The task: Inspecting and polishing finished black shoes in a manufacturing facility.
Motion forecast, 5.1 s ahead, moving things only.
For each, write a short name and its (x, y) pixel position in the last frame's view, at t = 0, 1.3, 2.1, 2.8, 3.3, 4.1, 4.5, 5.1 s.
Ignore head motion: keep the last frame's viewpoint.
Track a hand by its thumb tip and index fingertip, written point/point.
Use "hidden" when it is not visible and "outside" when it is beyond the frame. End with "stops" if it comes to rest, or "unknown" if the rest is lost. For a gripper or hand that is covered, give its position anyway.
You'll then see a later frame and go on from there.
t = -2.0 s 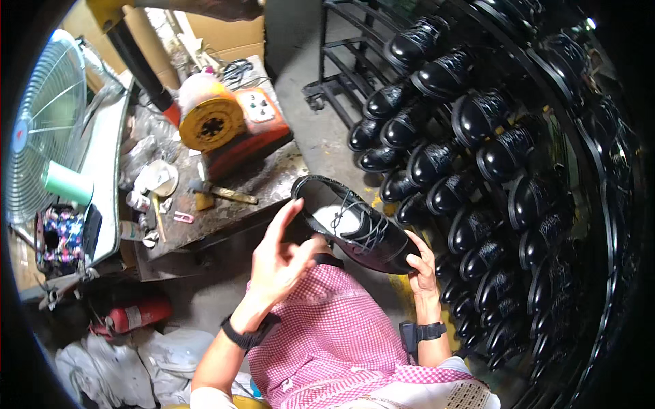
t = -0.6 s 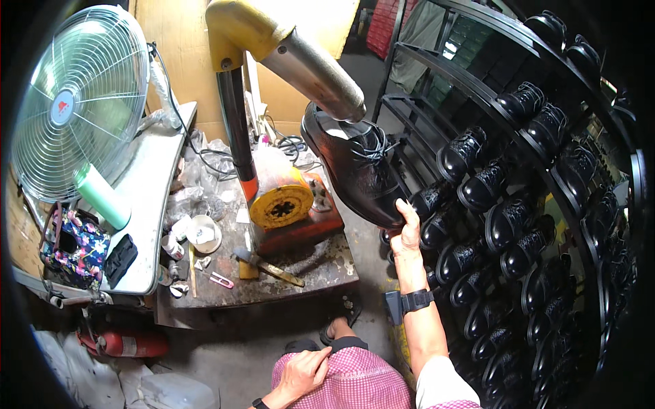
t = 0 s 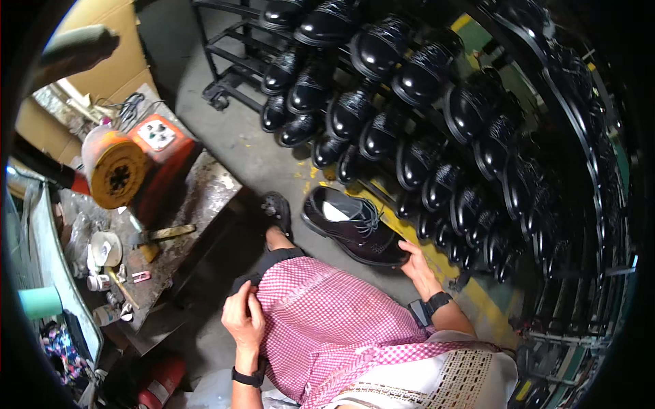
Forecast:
black lace-up leather shoe: (355, 227) (378, 184) stops
black lace-up leather shoe: (426, 224) (415, 215) (315, 173) (201, 93) (181, 70) (150, 60) (185, 71) (184, 80)
left hand: (250, 295)/(249, 284) (257, 283)/(260, 273) (255, 289)/(255, 280) stops
right hand: (401, 241)/(393, 233) (424, 216)/(418, 220) (374, 206)/(361, 200) (254, 115)/(265, 78) (220, 85)/(240, 48) (182, 72)/(201, 20) (223, 81)/(245, 54) (244, 83)/(243, 95)

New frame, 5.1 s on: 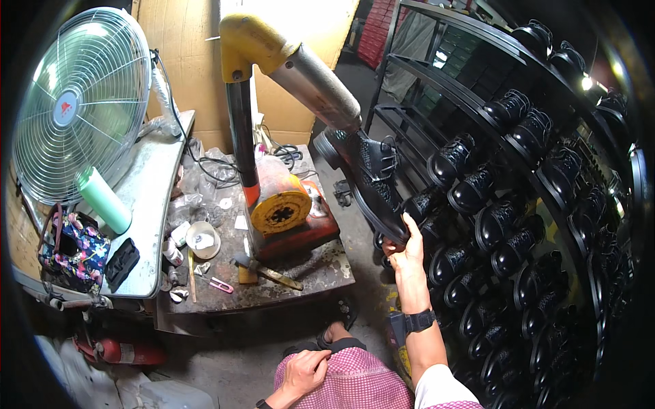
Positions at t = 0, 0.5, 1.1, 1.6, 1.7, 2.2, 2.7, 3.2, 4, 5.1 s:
black lace-up leather shoe: (364, 182) (358, 173) (351, 155) (402, 335) (414, 368) (451, 368) (438, 350) (438, 350) hidden hidden
black lace-up leather shoe: hidden hidden hidden (464, 367) (464, 367) (464, 367) (457, 367) (461, 383) (432, 285) (353, 176)
left hand: (325, 359)/(328, 354) (324, 359)/(327, 354) (319, 359)/(322, 353) (310, 357)/(318, 354) (310, 356)/(318, 352) (317, 352)/(323, 347) (319, 354)/(326, 348) (328, 350)/(335, 344) (328, 355)/(332, 350) (330, 358)/(333, 353)
right hand: (405, 213)/(399, 220) (399, 201)/(390, 208) (378, 177)/(358, 181) (436, 363)/(431, 361) (441, 391)/(435, 389) (449, 375)/(443, 372) (455, 373)/(447, 380) outside (435, 325)/(429, 309) (389, 213)/(386, 203)

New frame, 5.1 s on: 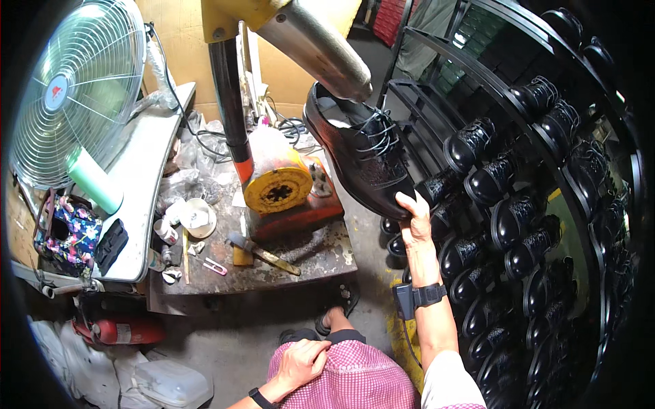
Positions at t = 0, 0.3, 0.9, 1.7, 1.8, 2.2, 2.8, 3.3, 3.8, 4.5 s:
black lace-up leather shoe: (360, 153) (362, 155) (369, 155) (364, 128) (370, 131) (369, 137) (382, 264) (385, 351) (381, 350) (428, 342)
left hand: (324, 350)/(328, 345) (323, 350)/(327, 345) (322, 350)/(326, 345) (319, 350)/(323, 346) (320, 350)/(323, 346) (319, 351)/(323, 346) (314, 347)/(320, 341) (363, 355)/(360, 336) (353, 345)/(352, 340) (329, 344)/(328, 345)
right hand: (399, 197)/(396, 186) (404, 194)/(398, 189) (411, 189)/(403, 191) (393, 147)/(376, 150) (397, 148)/(379, 151) (399, 159)/(381, 164) (426, 305)/(419, 302) (437, 361)/(424, 350) (433, 365)/(423, 354) (436, 374)/(461, 356)

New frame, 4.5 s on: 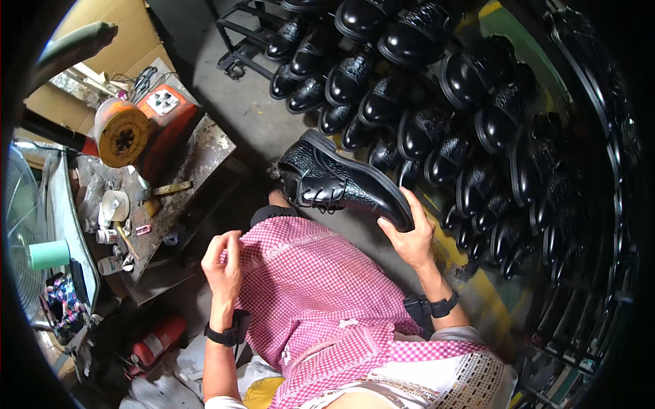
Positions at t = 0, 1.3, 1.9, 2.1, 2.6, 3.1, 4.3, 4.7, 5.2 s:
black lace-up leather shoe: (345, 184) (135, 38) (352, 197) (416, 238) (429, 201) (426, 198) (426, 198) hidden hidden
black lace-up leather shoe: hidden hidden (453, 218) (453, 218) (453, 218) (447, 217) (288, 124) (198, 85) (151, 80)
left hand: (233, 236)/(239, 236) (252, 252)/(249, 260) (235, 256)/(236, 266) (233, 250)/(235, 260) (236, 244)/(234, 251) (247, 247)/(245, 250) (288, 385)/(287, 393) (253, 371)/(252, 380) (243, 252)/(241, 241)
right hand: (382, 221)/(402, 188) (173, 30)/outside (397, 222)/(396, 204) (431, 267)/(429, 260) (428, 205)/(418, 215) (457, 220)/(448, 226) (365, 173)/(349, 175) (311, 118)/(295, 124) (260, 98)/(241, 107)

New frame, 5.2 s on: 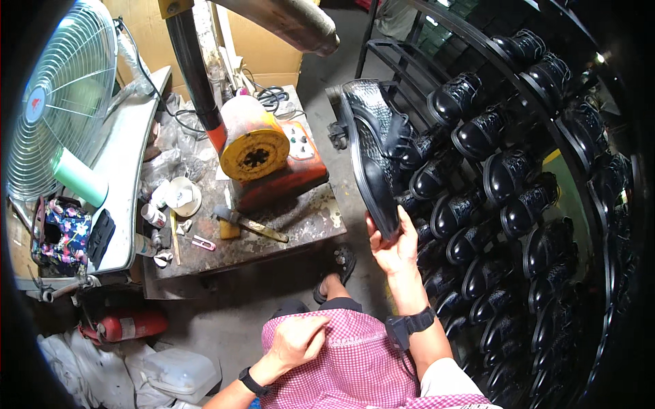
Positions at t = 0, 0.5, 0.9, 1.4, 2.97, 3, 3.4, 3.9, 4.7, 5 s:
black lace-up leather shoe: (372, 151) (339, 93) (338, 70) (343, 129) (396, 286) (396, 289) (396, 310) (391, 327) (382, 352) (384, 317)
left hand: (322, 329)/(327, 320) (324, 326)/(327, 317) (322, 324)/(325, 316) (321, 324)/(324, 315) (335, 295)/(332, 284) (343, 290)/(338, 279) (342, 296)/(339, 289) (342, 300)/(345, 304) (324, 302)/(312, 289) (368, 338)/(371, 330)
right hand: (401, 207)/(381, 205) (370, 129)/(351, 130) (366, 110)/(347, 112) (374, 188)/(378, 167) (444, 316)/(430, 318) (445, 321)/(430, 323) (451, 334)/(437, 331) (446, 338)/(435, 335) (440, 337)/(428, 334) (439, 333)/(428, 322)

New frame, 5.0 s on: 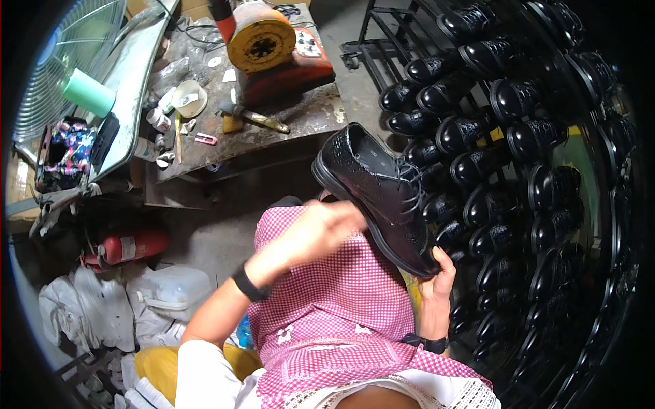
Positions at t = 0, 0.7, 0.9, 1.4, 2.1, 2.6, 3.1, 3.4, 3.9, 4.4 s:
black lace-up leather shoe: (378, 197) (401, 241) (413, 253) (432, 260) (408, 103) (363, 25) (355, 16) (379, 121) (444, 316) (449, 287)
left hand: (360, 226)/(363, 218) (343, 187)/(348, 171) (357, 199)/(362, 181) (375, 197)/(374, 187) (347, 225)/(358, 204) (303, 220)/(308, 211) (297, 220)/(303, 213) (285, 217)/(296, 210) (273, 201)/(283, 191) (241, 194)/(247, 180)
right hand: (436, 245)/(425, 233) (424, 286)/(442, 248) (424, 295)/(445, 257) (439, 296)/(450, 270) (428, 158)/(441, 145) (386, 57)/(400, 48) (376, 46)/(390, 37) (408, 170)/(413, 151) (418, 339)/(415, 334) (442, 290)/(430, 294)

